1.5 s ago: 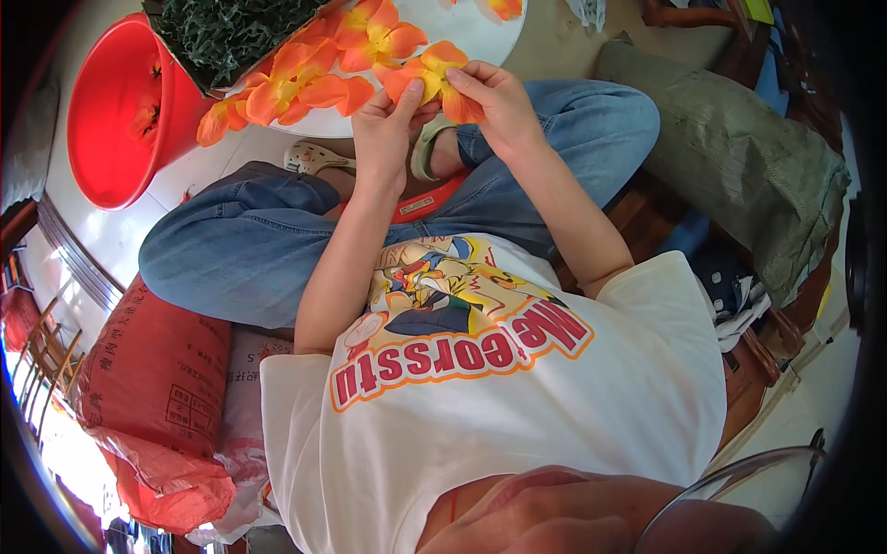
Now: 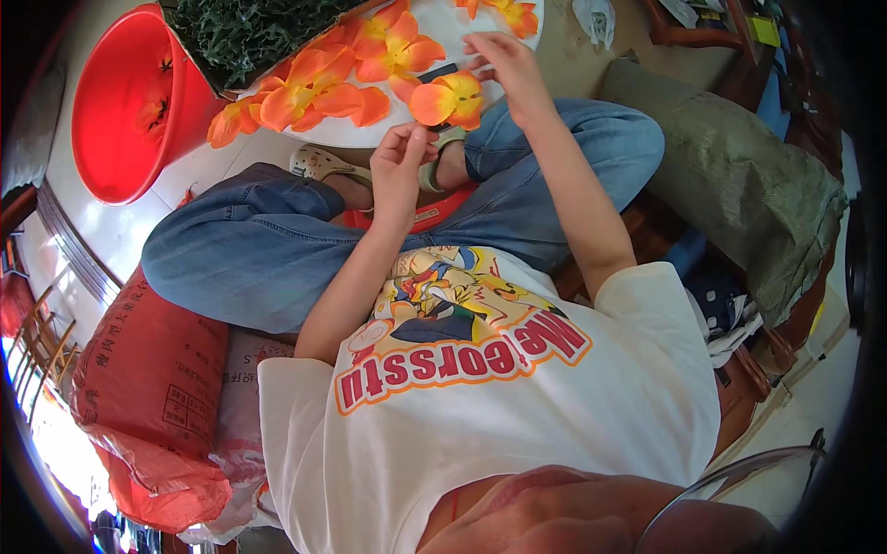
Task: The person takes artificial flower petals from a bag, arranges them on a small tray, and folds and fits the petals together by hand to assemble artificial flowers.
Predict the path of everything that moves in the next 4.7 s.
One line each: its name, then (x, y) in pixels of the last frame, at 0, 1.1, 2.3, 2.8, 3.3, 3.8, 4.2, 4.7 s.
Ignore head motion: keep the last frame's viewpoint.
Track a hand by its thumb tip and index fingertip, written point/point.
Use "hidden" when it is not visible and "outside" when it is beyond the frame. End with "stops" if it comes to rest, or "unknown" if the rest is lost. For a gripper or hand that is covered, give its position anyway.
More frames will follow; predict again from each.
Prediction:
orange and yellow fabric petal layer: (394, 47) (469, 91) (458, 99) stops
left hand: (417, 128)/(425, 129) (408, 129)/(408, 106) (437, 106)/(420, 71) (424, 84)/(407, 52) (412, 77)/(414, 60) (432, 120)/(422, 97) (424, 119)/(403, 99) (435, 100)/(417, 72)
right hand: (473, 41)/(463, 46) (526, 65)/(502, 60) (472, 98)/(471, 96) (479, 94)/(469, 91) (471, 101)/(465, 89) (470, 107)/(462, 97) (468, 106)/(462, 93) (473, 113)/(470, 102)

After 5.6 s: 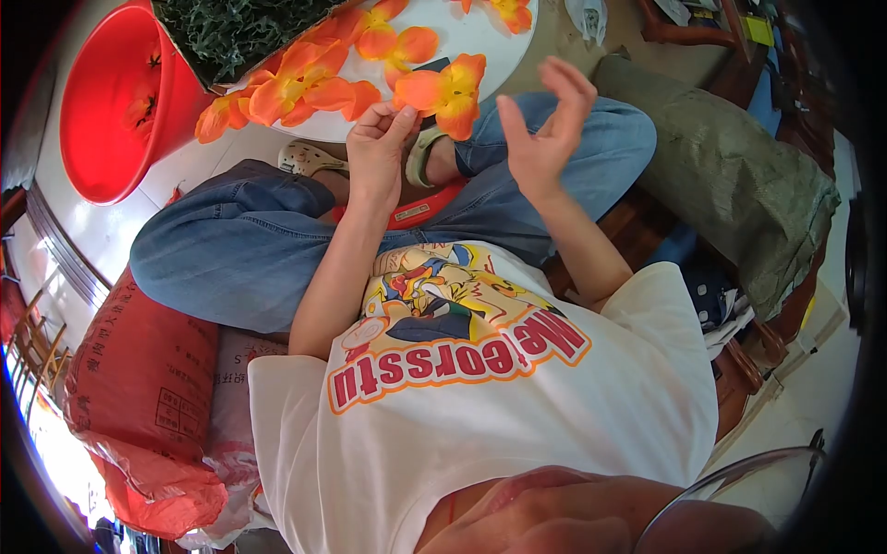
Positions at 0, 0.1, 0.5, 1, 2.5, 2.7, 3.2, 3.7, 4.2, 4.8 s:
left hand: (408, 108)/(407, 106) (411, 109)/(410, 107) (420, 124)/(417, 123) (420, 127)/(419, 126) (420, 125)/(421, 126) (418, 124)/(416, 124) (419, 124)/(410, 121) (413, 115)/(415, 106) (411, 118)/(416, 105) (407, 109)/(410, 98)
right hand: (494, 93)/(522, 71) (475, 98)/(489, 80) (452, 97)/(459, 87) (443, 99)/(458, 91) (444, 67)/(450, 69) (454, 68)/(457, 69) (466, 72)/(474, 63) (479, 83)/(475, 82) (450, 131)/(436, 119) (478, 136)/(462, 121)

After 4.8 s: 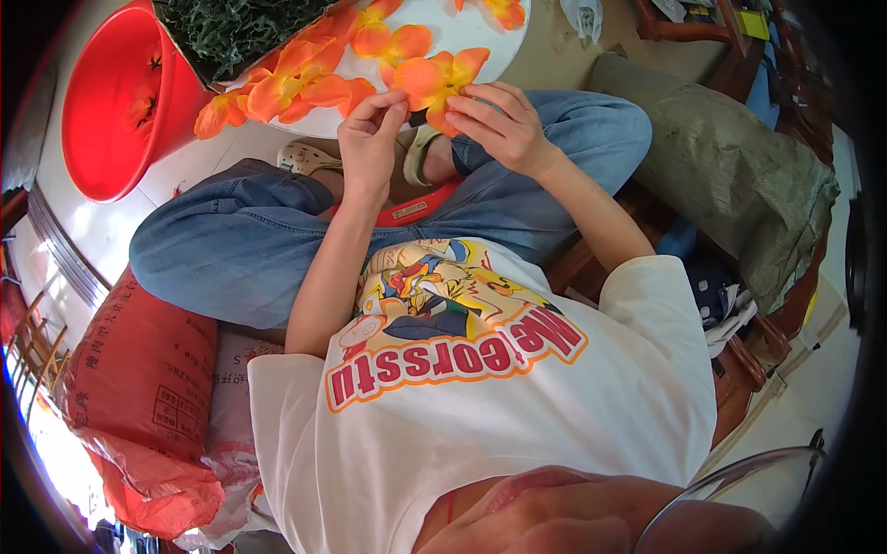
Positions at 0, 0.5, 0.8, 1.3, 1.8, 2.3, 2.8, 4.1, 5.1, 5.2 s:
orange and yellow fabric petal layer: (442, 84) (443, 88) (448, 88) (497, 67) (540, 42) (529, 28) outside stops
orange and yellow fabric petal layer: hidden hidden hidden hidden hidden hidden hidden (303, 69) (303, 69) (312, 89)
left hand: (401, 104)/(404, 93) (398, 97)/(399, 89) (405, 102)/(405, 90) (408, 105)/(404, 96) (413, 103)/(401, 85) (451, 93)/(449, 80) (403, 113)/(386, 84) (393, 99)/(403, 103) (269, 143)/(271, 139) (262, 147)/(264, 138)
right hand: (471, 128)/(455, 113) (468, 130)/(460, 119) (464, 118)/(471, 112) (499, 66)/(512, 62) (558, 42)/(561, 39) (543, 30)/(546, 26) (440, 5)/(440, 1) (451, 88)/(451, 81) (320, 109)/(318, 97) (313, 113)/(312, 100)

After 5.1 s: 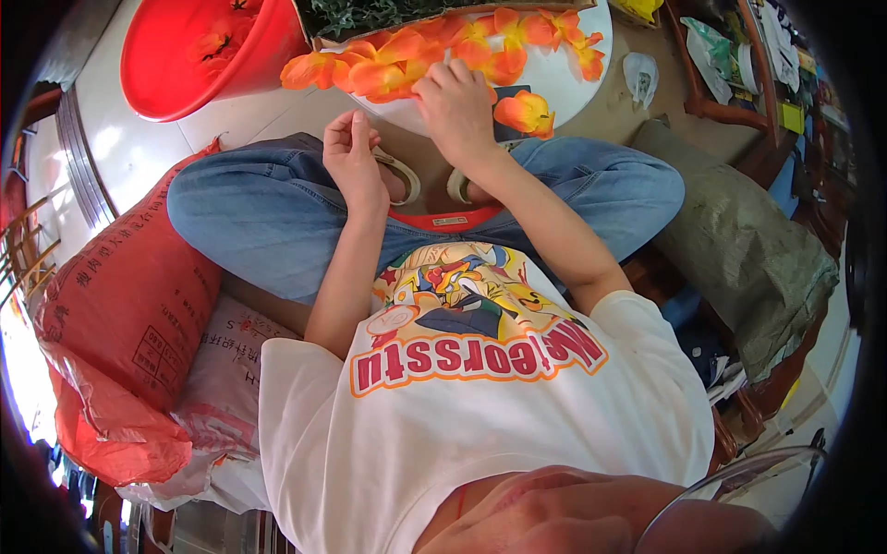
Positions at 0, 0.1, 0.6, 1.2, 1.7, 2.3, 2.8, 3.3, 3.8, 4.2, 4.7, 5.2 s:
orange and yellow fabric petal layer: (409, 62) (419, 79) (502, 148) (464, 170) (371, 159) (435, 180) (467, 163) (489, 191) (506, 170) (519, 163) (515, 166) (513, 167)
left hand: (356, 115)/(356, 113) (351, 116)/(353, 109) (436, 132)/(475, 132) (452, 176)/(450, 148) (364, 168)/(356, 154) (420, 180)/(413, 155) (433, 149)/(423, 122) (472, 176)/(484, 175) (497, 175)/(494, 164) (511, 163)/(509, 157) (504, 171)/(507, 160) (488, 159)/(493, 152)
right hand: (417, 100)/(421, 88) (418, 100)/(421, 89) (528, 164)/(524, 152) (491, 176)/(486, 168) (461, 168)/(463, 147) (448, 180)/(438, 162) (494, 172)/(493, 160) (516, 215)/(506, 209) (513, 181)/(519, 152) (533, 168)/(532, 152) (532, 171)/(533, 166) (530, 177)/(528, 149)

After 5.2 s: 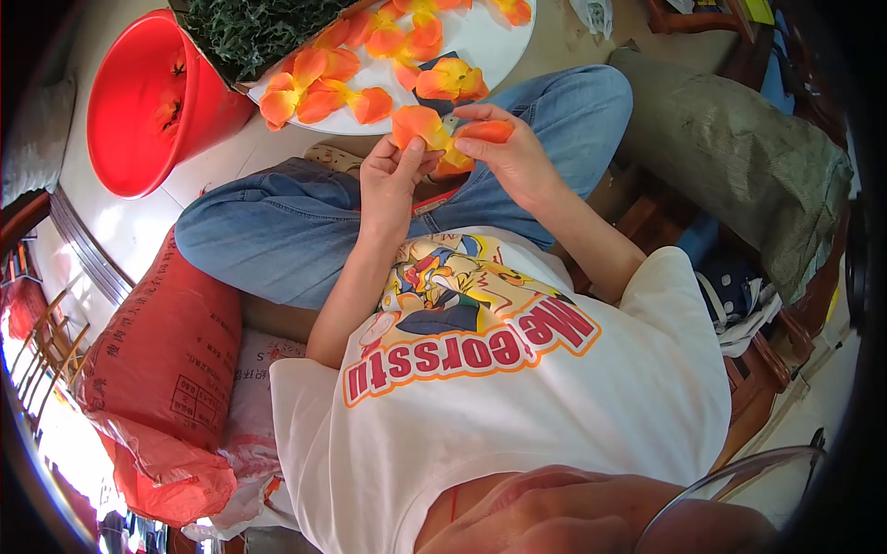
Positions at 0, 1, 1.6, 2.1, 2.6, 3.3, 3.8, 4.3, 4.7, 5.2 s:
orange and yellow fabric petal layer: (449, 137) (451, 85) (450, 82) (449, 85) (444, 77) (447, 79) (451, 78) (450, 75) (434, 80) (451, 79)
left hand: (415, 138)/(423, 129) (439, 113)/(437, 98) (451, 122)/(450, 108) (455, 117)/(454, 105) (459, 119)/(457, 107) (418, 100)/(429, 89) (416, 97)/(420, 95) (400, 77)/(416, 79) (402, 78)/(418, 73) (294, 139)/(285, 134)
right hand: (463, 142)/(458, 114) (465, 69)/(464, 40) (453, 62)/(454, 34) (445, 53)/(446, 38) (464, 74)/(464, 61) (465, 120)/(482, 101) (472, 103)/(472, 105) (467, 85)/(479, 63) (451, 82)/(450, 67) (443, 127)/(444, 102)

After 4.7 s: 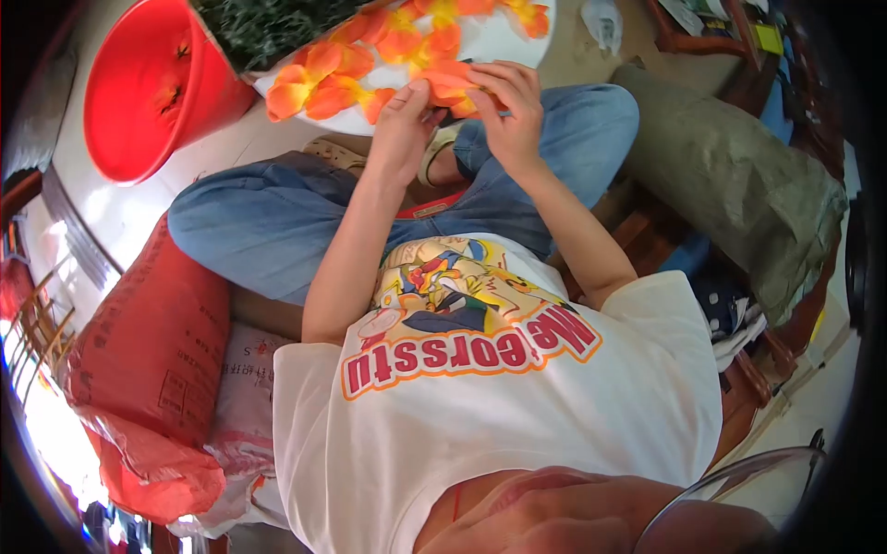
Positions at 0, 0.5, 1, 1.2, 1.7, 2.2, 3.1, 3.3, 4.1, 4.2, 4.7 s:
orange and yellow fabric petal layer: (295, 89) (295, 89) (261, 95) (357, 120) (427, 147) (458, 154) (488, 89) (491, 90) (481, 97) (477, 98) (480, 88)
left hand: (419, 82)/(436, 78) (301, 134)/(292, 129) (268, 123)/(260, 124) (359, 167)/(354, 161) (420, 167)/(405, 142) (442, 156)/(436, 143) (468, 85)/(472, 70) (475, 83)/(473, 70) (457, 90)/(460, 69) (451, 88)/(452, 68) (447, 81)/(442, 61)
right hand: (471, 92)/(471, 76) (462, 138)/(469, 115) (368, 169)/(365, 157) (384, 131)/(365, 134) (440, 155)/(424, 145) (472, 159)/(469, 145) (493, 103)/(505, 62) (499, 108)/(516, 61) (492, 93)/(485, 86) (492, 93)/(485, 87) (494, 82)/(484, 69)

